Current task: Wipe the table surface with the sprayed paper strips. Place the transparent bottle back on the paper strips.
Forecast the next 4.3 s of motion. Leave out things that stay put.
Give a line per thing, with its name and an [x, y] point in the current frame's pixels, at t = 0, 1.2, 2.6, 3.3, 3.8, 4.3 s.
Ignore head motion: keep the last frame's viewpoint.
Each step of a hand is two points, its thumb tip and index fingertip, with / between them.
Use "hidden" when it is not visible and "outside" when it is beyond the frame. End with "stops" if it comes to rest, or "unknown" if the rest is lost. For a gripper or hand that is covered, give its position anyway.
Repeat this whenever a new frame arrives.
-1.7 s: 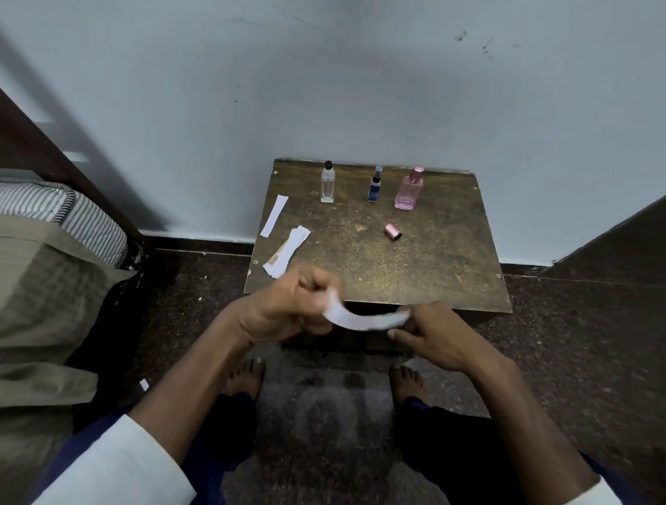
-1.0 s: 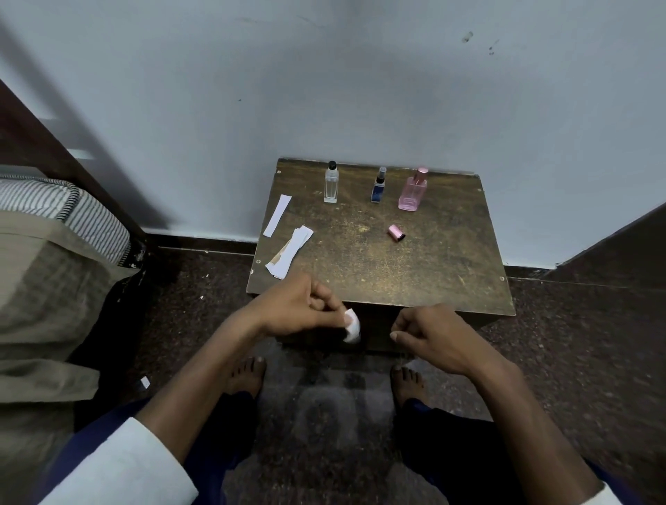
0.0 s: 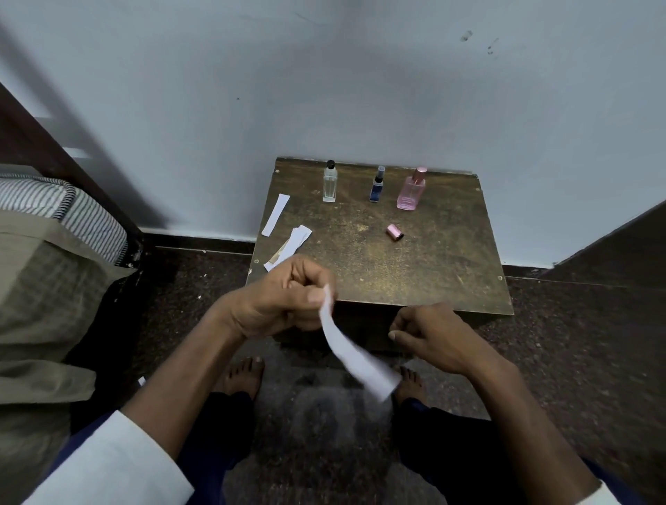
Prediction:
white paper strip: [352, 354] [360, 339] [337, 249] [339, 246] [339, 253] [340, 252]
left hand: [344, 301]/[335, 310] [352, 319]/[349, 322] [323, 221]/[320, 227] [339, 221]/[335, 223] [341, 225]/[338, 222] [328, 202]/[325, 201]
right hand: [390, 333]/[394, 335] [381, 311]/[384, 322] [344, 258]/[337, 266] [337, 256]/[335, 268] [347, 251]/[345, 260] [385, 229]/[384, 218]

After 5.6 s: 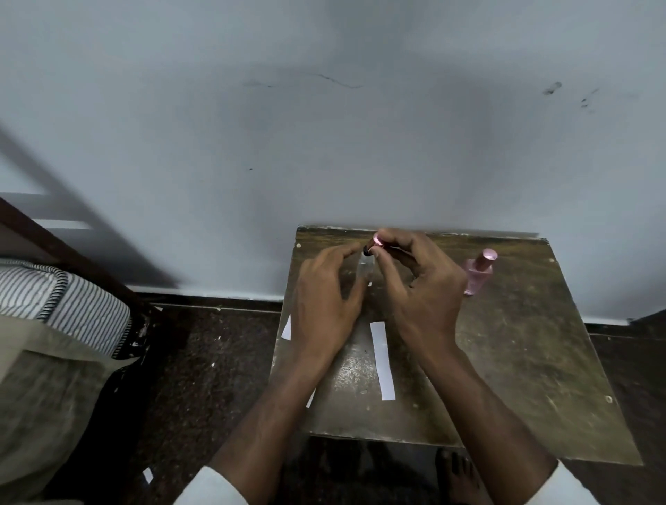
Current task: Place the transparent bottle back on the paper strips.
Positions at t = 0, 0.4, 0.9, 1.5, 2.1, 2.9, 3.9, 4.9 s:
white paper strip: [382, 360] [382, 360] [382, 360] [382, 361] [376, 347] [364, 328] [364, 315] [365, 320]
pink metallic cap: [378, 241] [367, 249] [368, 248] [368, 251] [368, 251] [381, 245] [372, 252] [366, 256]
left hand: [367, 268]/[358, 241] [363, 267]/[362, 243] [363, 272]/[360, 246] [376, 324]/[367, 317] [372, 312]/[367, 306] [360, 298]/[360, 291] [356, 291]/[350, 275] [333, 295]/[332, 288]
right hand: [383, 246]/[387, 232] [373, 254]/[372, 241] [370, 253]/[374, 248] [395, 277]/[397, 267] [367, 275]/[378, 236] [375, 265]/[381, 241] [368, 273]/[371, 245] [386, 272]/[384, 261]

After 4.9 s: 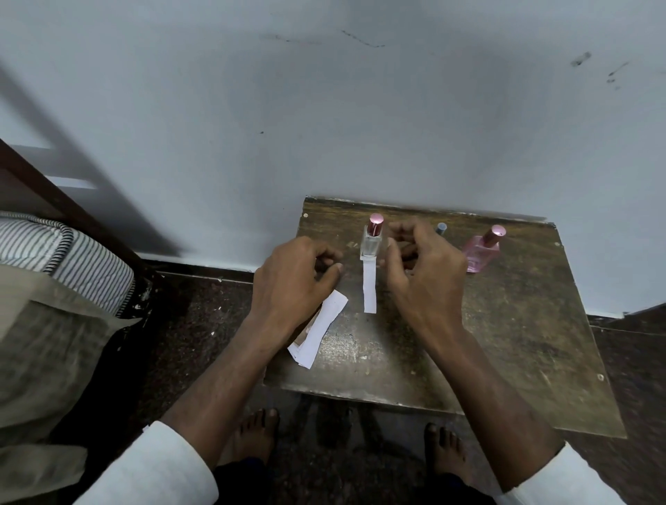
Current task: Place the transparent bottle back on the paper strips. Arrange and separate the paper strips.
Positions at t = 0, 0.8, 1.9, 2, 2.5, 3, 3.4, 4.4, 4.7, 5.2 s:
white paper strip: hidden [319, 328] [354, 352] [358, 365] [341, 325] [338, 317] [324, 310] [341, 300] [343, 295] [363, 308]
left hand: [339, 263]/[338, 256] [305, 326]/[303, 315] [357, 325]/[358, 328] [363, 333]/[365, 333] [334, 292]/[336, 297] [338, 290]/[353, 301] [331, 297]/[335, 303] [331, 292]/[342, 303] [329, 291]/[340, 299] [353, 308]/[359, 304]
right hand: [393, 242]/[392, 230] [317, 324]/[334, 300] [356, 354]/[366, 328] [365, 351]/[366, 337] [342, 345]/[352, 334] [340, 341]/[354, 329] [338, 356]/[342, 325] [342, 333]/[353, 315] [357, 315]/[362, 290] [376, 297]/[376, 291]

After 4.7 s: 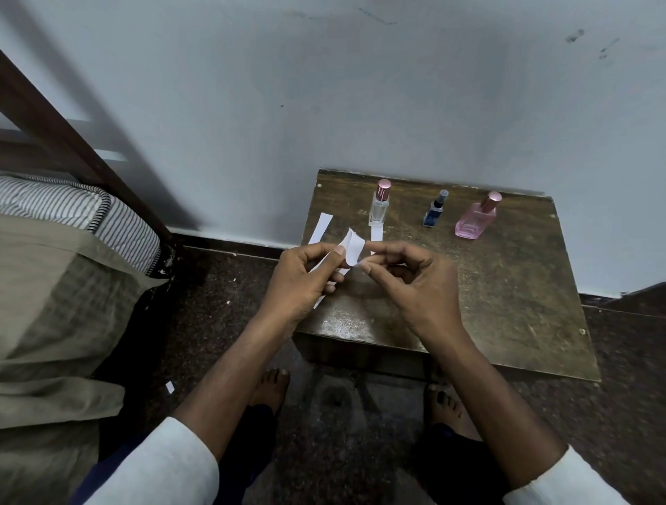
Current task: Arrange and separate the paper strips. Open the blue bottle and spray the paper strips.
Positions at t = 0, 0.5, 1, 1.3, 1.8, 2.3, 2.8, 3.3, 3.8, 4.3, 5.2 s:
white paper strip: [353, 249] [371, 260] [385, 247] [392, 258] [374, 257] [376, 271] [409, 252] [402, 270] [413, 279] [434, 295] [437, 302]
white paper strip: hidden [359, 254] [353, 272] [344, 272] [333, 263] [331, 266] [342, 264] [342, 264] [341, 265] [338, 271] [332, 281]
small clear cap: [443, 195] [443, 195] [443, 195] [443, 195] [443, 195] [443, 195] [443, 195] [443, 195] [443, 195] [443, 195] [439, 223]
left hand: [341, 247]/[350, 254] [362, 260]/[367, 258] [353, 267]/[366, 268] [369, 265]/[365, 271] [358, 254]/[356, 260] [365, 254]/[369, 253] [348, 257]/[344, 254] [350, 261]/[338, 254] [353, 264]/[338, 256] [381, 261]/[384, 258] [423, 254]/[425, 251]
right hand: [365, 264]/[370, 243] [382, 249]/[382, 244] [404, 238]/[400, 232] [408, 235]/[407, 227] [361, 276]/[361, 245] [378, 262]/[376, 255] [404, 248]/[402, 234] [423, 259]/[405, 245] [413, 263]/[413, 252] [434, 285]/[434, 288] [438, 214]/[438, 200]

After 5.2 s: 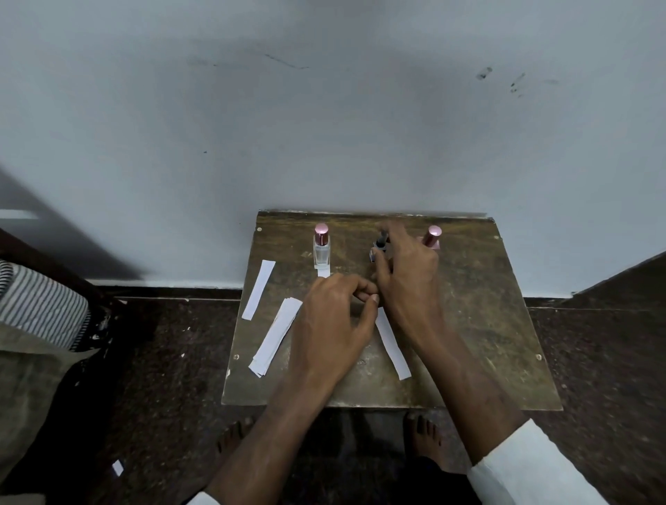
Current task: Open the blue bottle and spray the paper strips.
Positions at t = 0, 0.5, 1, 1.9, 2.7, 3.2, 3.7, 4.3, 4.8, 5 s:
white paper strip: [391, 345] [391, 345] [391, 345] [391, 345] [391, 345] [391, 345] [391, 345] [392, 347] [366, 467] outside
small blue spray bottle: [379, 249] [363, 301] [378, 309] [386, 315] [372, 313] [396, 324] [465, 349] [484, 410] outside outside
small clear cap: [382, 266] [380, 285] [396, 296] [409, 302] [419, 314] stops
left hand: [371, 299]/[372, 296] [366, 309]/[359, 271] [382, 318]/[380, 296] [387, 330]/[384, 311] [377, 316]/[372, 300] [399, 324]/[391, 298] [384, 317]/[375, 306] [389, 333]/[381, 325] [356, 459]/[365, 449] outside
right hand: [382, 252]/[381, 238] [369, 297]/[379, 284] [394, 303]/[390, 293] [405, 305]/[395, 300] [419, 317]/[423, 314] [409, 299]/[384, 298] [466, 316]/[446, 335] [487, 385]/[452, 382] outside outside

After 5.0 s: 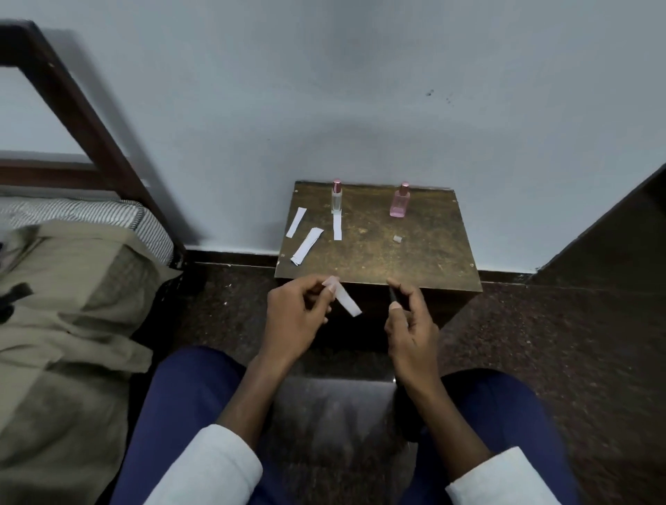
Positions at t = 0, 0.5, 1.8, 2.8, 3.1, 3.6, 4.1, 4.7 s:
white paper strip: [344, 298] [341, 286] [339, 286] [340, 287] [336, 285] stops
small blue spray bottle: [395, 305] [378, 300] [392, 292] [397, 292] [402, 291] [419, 285] [407, 293] [409, 282]
left hand: [329, 285]/[335, 278] [328, 281]/[330, 283] [324, 267]/[325, 269] [327, 266]/[326, 268] [324, 266]/[325, 267] [322, 264]/[324, 265] [324, 265]/[325, 267] [327, 266]/[327, 268]
right hand: [397, 300]/[390, 278] [355, 289]/[362, 273] [386, 275]/[380, 255] [391, 271]/[385, 261] [398, 269]/[394, 252] [415, 265]/[410, 254] [401, 274]/[398, 261] [391, 276]/[410, 265]

